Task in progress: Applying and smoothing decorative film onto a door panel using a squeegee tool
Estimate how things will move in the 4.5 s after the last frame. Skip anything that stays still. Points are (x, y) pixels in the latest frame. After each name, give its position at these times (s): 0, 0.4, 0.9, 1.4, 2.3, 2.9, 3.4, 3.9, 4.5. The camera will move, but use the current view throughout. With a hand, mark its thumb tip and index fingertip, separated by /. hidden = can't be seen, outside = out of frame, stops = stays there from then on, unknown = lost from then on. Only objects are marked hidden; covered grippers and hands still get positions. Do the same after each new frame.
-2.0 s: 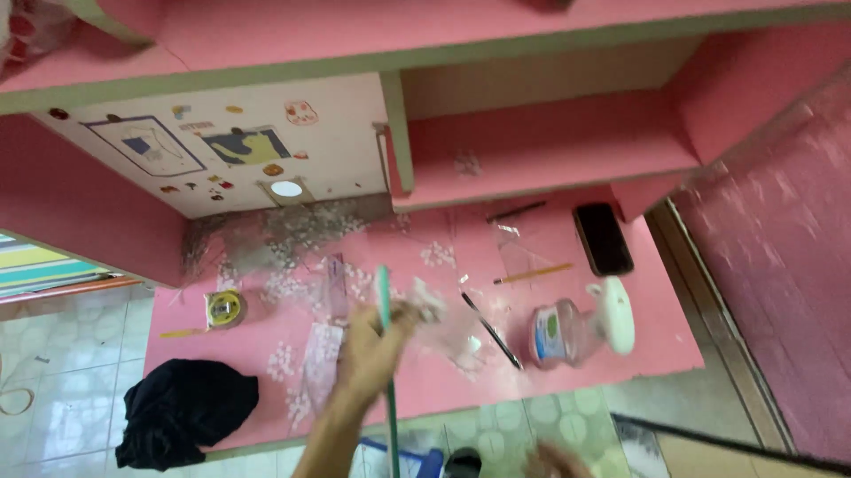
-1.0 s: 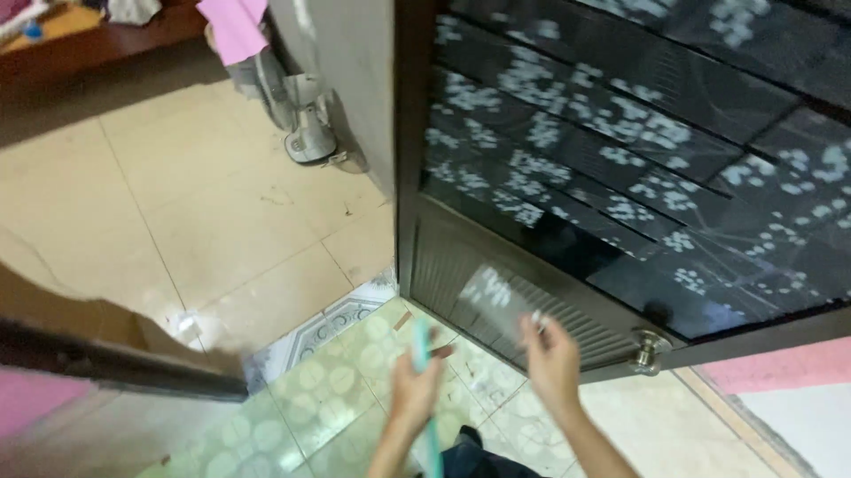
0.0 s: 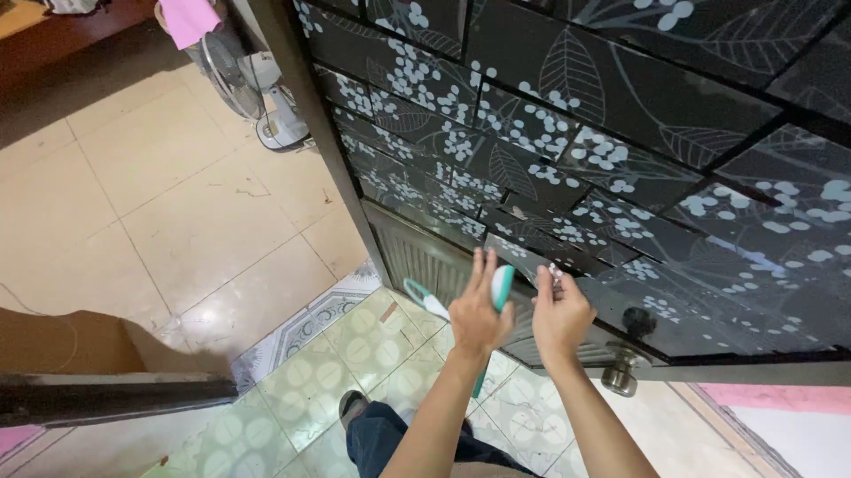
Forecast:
teal and white squeegee: (479, 325) (476, 309) (474, 304) (476, 305) (474, 303) (474, 304) (473, 296) (474, 295) (442, 281)
clear film piece with white blossoms: (519, 259) (524, 257) (526, 254) (530, 256) (527, 256) (527, 258) (530, 255) (533, 254) (537, 257)
left hand: (506, 305)/(497, 251) (513, 300)/(512, 246) (513, 297)/(511, 245) (515, 300)/(515, 246) (516, 300)/(515, 246) (516, 298)/(514, 245) (515, 288)/(496, 289) (533, 278)/(526, 276) (493, 253)/(486, 258)
right hand: (540, 269)/(541, 277) (534, 304)/(545, 296) (529, 319)/(540, 273) (532, 317)/(546, 275) (529, 318)/(548, 275) (532, 320)/(548, 275) (532, 321)/(537, 278) (574, 306)/(547, 280) (575, 308)/(546, 278)

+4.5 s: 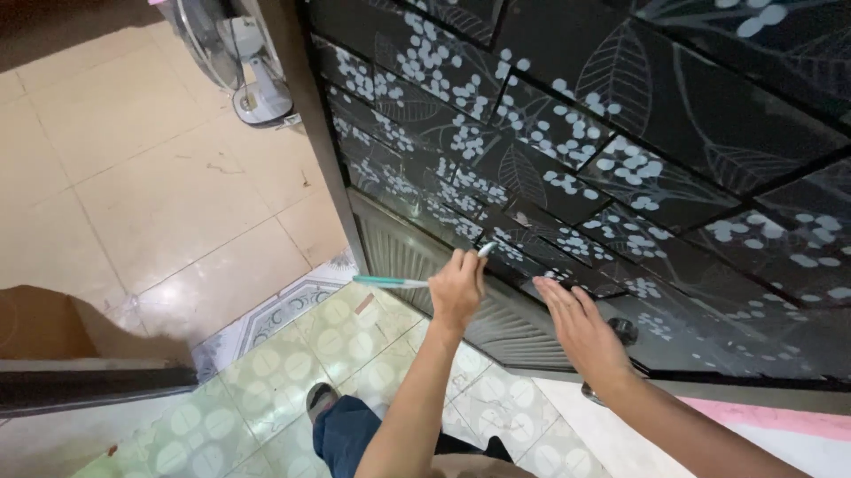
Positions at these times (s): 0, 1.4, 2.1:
left hand: (484, 256)/(476, 260) (494, 265)/(491, 279) (478, 252)/(474, 266)
right hand: (564, 317)/(537, 286) (572, 328)/(546, 290) (569, 339)/(549, 295)

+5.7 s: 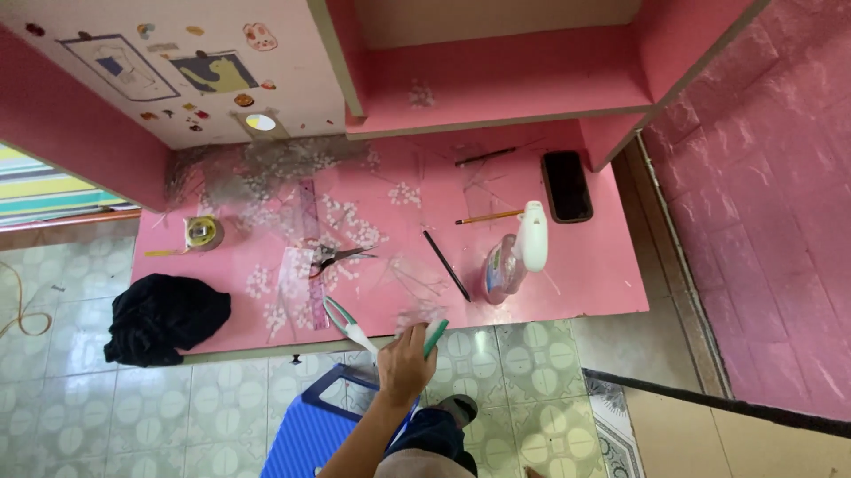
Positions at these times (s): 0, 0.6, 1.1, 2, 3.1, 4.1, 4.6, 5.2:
teal and white squeegee: (386, 348) (449, 411) (383, 366) outside outside outside outside outside
clear film piece with white dots: (420, 320) (520, 411) (477, 375) outside outside outside outside outside
left hand: (431, 344)/(426, 331) (488, 432)/(493, 402) (421, 337)/(411, 341) outside outside outside outside outside

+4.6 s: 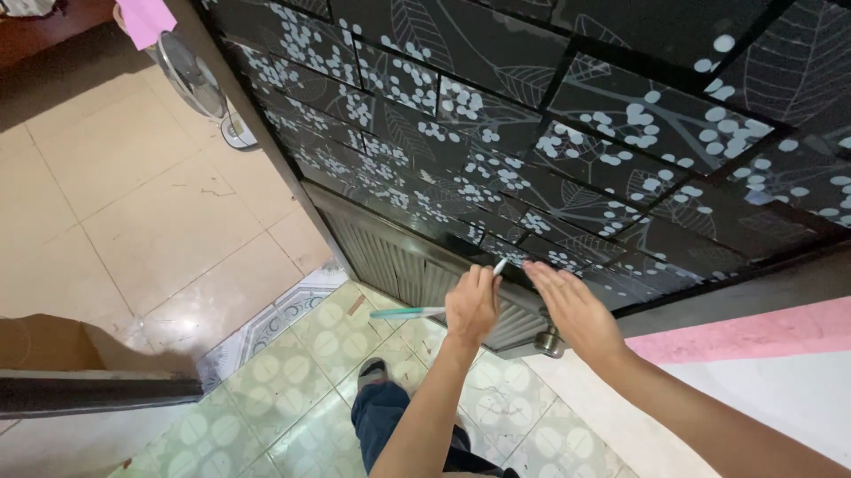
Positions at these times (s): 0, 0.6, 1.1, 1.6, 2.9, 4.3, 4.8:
teal and white squeegee: (445, 307) (444, 293) (456, 295) (428, 289) (444, 371) (479, 339) (370, 444)
left hand: (501, 278)/(491, 279) (499, 270)/(491, 275) (517, 276)/(508, 277) (480, 256)/(477, 263) (498, 357)/(493, 356) (517, 284)/(511, 290) (421, 411)/(419, 401)
right hand: (555, 301)/(529, 275) (558, 302)/(529, 275) (553, 300)/(532, 273) (552, 301)/(529, 273) (549, 390)/(526, 347) (561, 298)/(535, 273) (489, 372)/(465, 344)

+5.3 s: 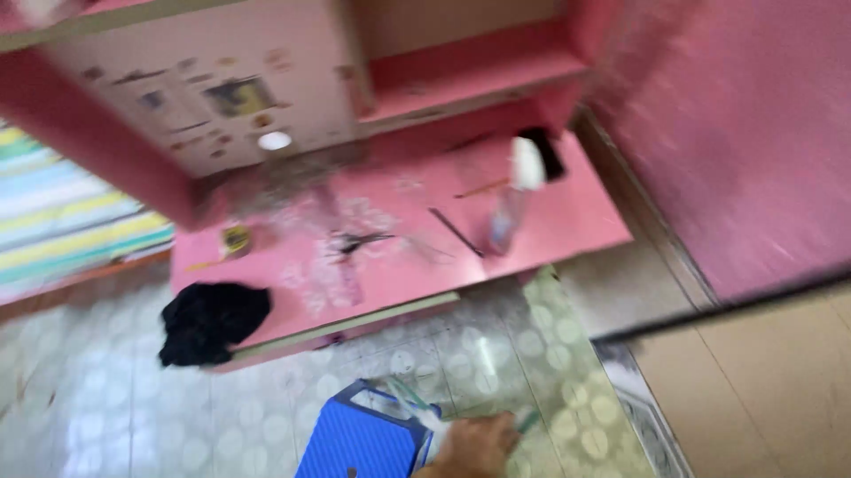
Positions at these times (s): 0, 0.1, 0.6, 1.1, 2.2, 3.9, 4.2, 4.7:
teal and white squeegee: (459, 425) (427, 413) (379, 358) (379, 250) (382, 283) hidden outside outside
clear film piece with leaf lines: (425, 248) (425, 248) (425, 248) (434, 244) (428, 240) hidden outside outside
left hand: (516, 437)/(505, 436) (466, 406)/(458, 406) (398, 332)/(374, 329) (397, 208)/(369, 214) (416, 283)/(428, 257) unknown
right hand: (530, 449)/(555, 456) (513, 430)/(542, 443) (455, 299)/(433, 253) (474, 295)/(449, 256) (456, 273)/(447, 250) outside outside outside

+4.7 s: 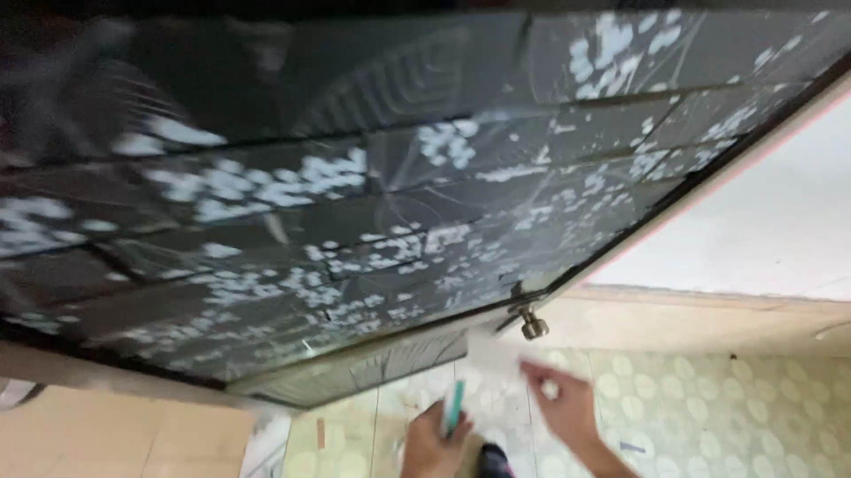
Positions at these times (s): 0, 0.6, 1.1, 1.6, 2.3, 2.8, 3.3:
teal and white squeegee: (449, 418) (546, 372) (562, 365) (560, 360) (554, 359) (513, 369) (514, 346)
clear film piece with leaf lines: (495, 353) (557, 285) (549, 284) (544, 282) (541, 282) (540, 282) (529, 281)
left hand: (465, 416)/(460, 419) (562, 343)/(533, 305) (574, 330)/(535, 291) (572, 329)/(534, 288) (567, 327)/(533, 287) (534, 311)/(528, 317) (541, 298)/(536, 304)
right hand: (529, 374)/(522, 365) (565, 295)/(565, 279) (567, 331)/(556, 298) (568, 316)/(555, 283) (572, 311)/(555, 282) (582, 298)/(564, 287) (576, 307)/(554, 286)

